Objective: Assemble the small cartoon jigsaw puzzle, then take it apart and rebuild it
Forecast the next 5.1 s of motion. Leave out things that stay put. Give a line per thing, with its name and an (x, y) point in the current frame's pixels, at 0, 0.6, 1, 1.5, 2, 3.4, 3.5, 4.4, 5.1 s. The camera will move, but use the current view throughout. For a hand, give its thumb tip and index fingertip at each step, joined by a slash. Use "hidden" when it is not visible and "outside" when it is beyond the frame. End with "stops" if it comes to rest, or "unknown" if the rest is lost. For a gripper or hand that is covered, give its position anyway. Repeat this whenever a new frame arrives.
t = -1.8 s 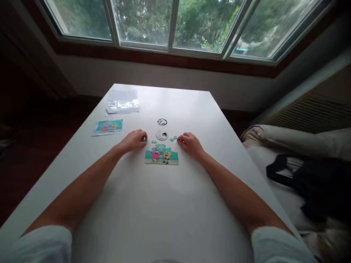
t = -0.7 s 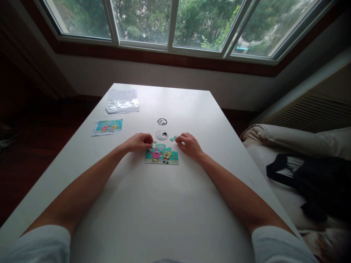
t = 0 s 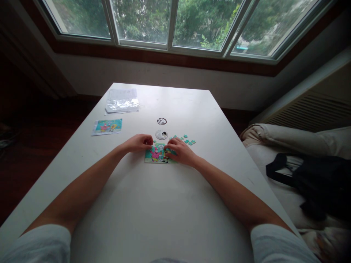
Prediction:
partly assembled cartoon jigsaw puzzle: (161, 153) (161, 154) (161, 154) (161, 153) (163, 154) (172, 150) stops
left hand: (152, 148)/(151, 146) (152, 148)/(152, 146) (151, 148)/(151, 147) (151, 147)/(152, 147) (156, 145)/(158, 146) (168, 157)/(175, 151) (164, 151)/(169, 147) (154, 140)/(156, 139) (155, 143)/(157, 142)
right hand: (166, 154)/(164, 150) (166, 155)/(164, 150) (167, 155)/(164, 150) (167, 154)/(164, 150) (182, 136)/(180, 137) (174, 138)/(173, 135) (175, 137)/(174, 135) stops

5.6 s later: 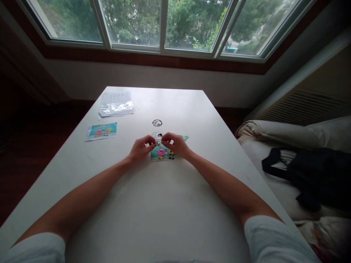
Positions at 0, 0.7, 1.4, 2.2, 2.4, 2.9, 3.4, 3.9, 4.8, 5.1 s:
small teal jigsaw piece: (159, 141) (166, 140) (168, 143) (168, 143) (168, 144) (168, 144) (168, 145) (168, 145) (168, 145) hidden
left hand: (156, 144)/(155, 144) (160, 154)/(163, 151) (160, 160)/(165, 156) (160, 161)/(165, 156) (160, 160)/(165, 156) (160, 160)/(165, 156) (160, 160)/(165, 156) (160, 161)/(165, 156) (160, 160)/(164, 156) (159, 160)/(162, 155)
right hand: (162, 142)/(163, 142) (167, 141)/(165, 139) (171, 143)/(171, 143) (171, 143)/(168, 142) (171, 144)/(168, 143) (170, 143)/(168, 143) (169, 143)/(167, 142) (168, 144)/(167, 143) (168, 144)/(166, 144) (173, 137)/(170, 136)

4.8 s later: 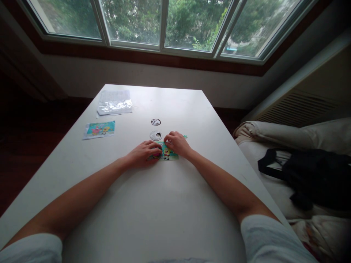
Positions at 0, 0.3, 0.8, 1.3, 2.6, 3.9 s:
partly assembled cartoon jigsaw puzzle: (163, 151) (160, 153) (159, 154) (159, 154) stops
left hand: (157, 159)/(162, 155) (157, 159)/(160, 154) (158, 163)/(165, 151) (157, 163)/(164, 151) (142, 139)/(147, 138) (147, 143)/(149, 143)
right hand: (166, 143)/(164, 143) (171, 137)/(168, 135) (185, 135)/(184, 135) (173, 137)/(171, 136) (179, 134)/(175, 134) (174, 141)/(174, 139)

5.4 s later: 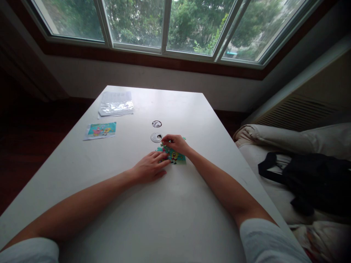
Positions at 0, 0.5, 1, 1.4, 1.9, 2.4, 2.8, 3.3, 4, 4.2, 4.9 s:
partly assembled cartoon jigsaw puzzle: (171, 156) (171, 157) (171, 156) (171, 156) (171, 156) (167, 154) (162, 155) (160, 154) stops
left hand: (165, 172)/(171, 162) (165, 170)/(171, 164) (162, 167)/(171, 163) (162, 167)/(171, 164) (162, 167)/(171, 163) (161, 163)/(167, 162) (160, 165)/(165, 159) (156, 159)/(162, 158) stops
right hand: (164, 143)/(162, 142) (164, 144)/(162, 143) (164, 144)/(162, 144) (164, 144)/(163, 145) (163, 144)/(163, 145) (169, 140)/(166, 140) (184, 133)/(181, 133) (184, 145)/(183, 142) (186, 140)/(182, 138) (184, 140)/(181, 139) (181, 139)/(180, 138)

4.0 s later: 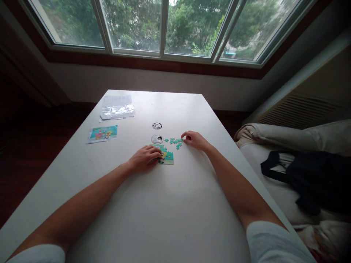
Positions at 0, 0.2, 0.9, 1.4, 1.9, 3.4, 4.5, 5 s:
small teal jigsaw piece: (182, 140) (181, 140) (181, 139) (181, 139) (180, 138) (170, 141) (167, 146) (167, 145)
right hand: (186, 141)/(182, 139) (185, 141)/(181, 141) (181, 140)/(180, 139) (182, 139)/(181, 138) (181, 139)/(180, 137) (170, 142)/(169, 140) (170, 146)/(167, 147) (169, 146)/(167, 147)

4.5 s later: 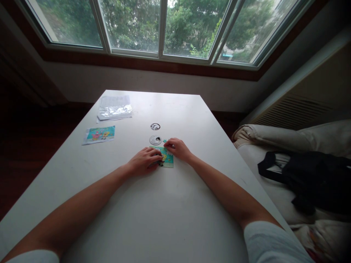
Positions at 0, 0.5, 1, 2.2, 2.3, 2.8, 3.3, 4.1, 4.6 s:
small teal jigsaw piece: (165, 147) (165, 146) (169, 144) (166, 145) (166, 145) (164, 145) (159, 149) (147, 148) (147, 149)
left hand: (157, 164)/(163, 161) (157, 164)/(163, 161) (157, 164)/(163, 161) (158, 165)/(165, 161) (158, 166)/(165, 161) (157, 158)/(162, 156) (156, 151)/(157, 149) (147, 147)/(148, 146) (147, 148)/(148, 148)
right hand: (167, 147)/(165, 148) (167, 147)/(164, 149) (170, 145)/(167, 146) (169, 148)/(166, 147) (169, 148)/(166, 146) (165, 147)/(164, 144) (162, 150)/(162, 149) (158, 158)/(157, 152) (159, 159)/(157, 153)

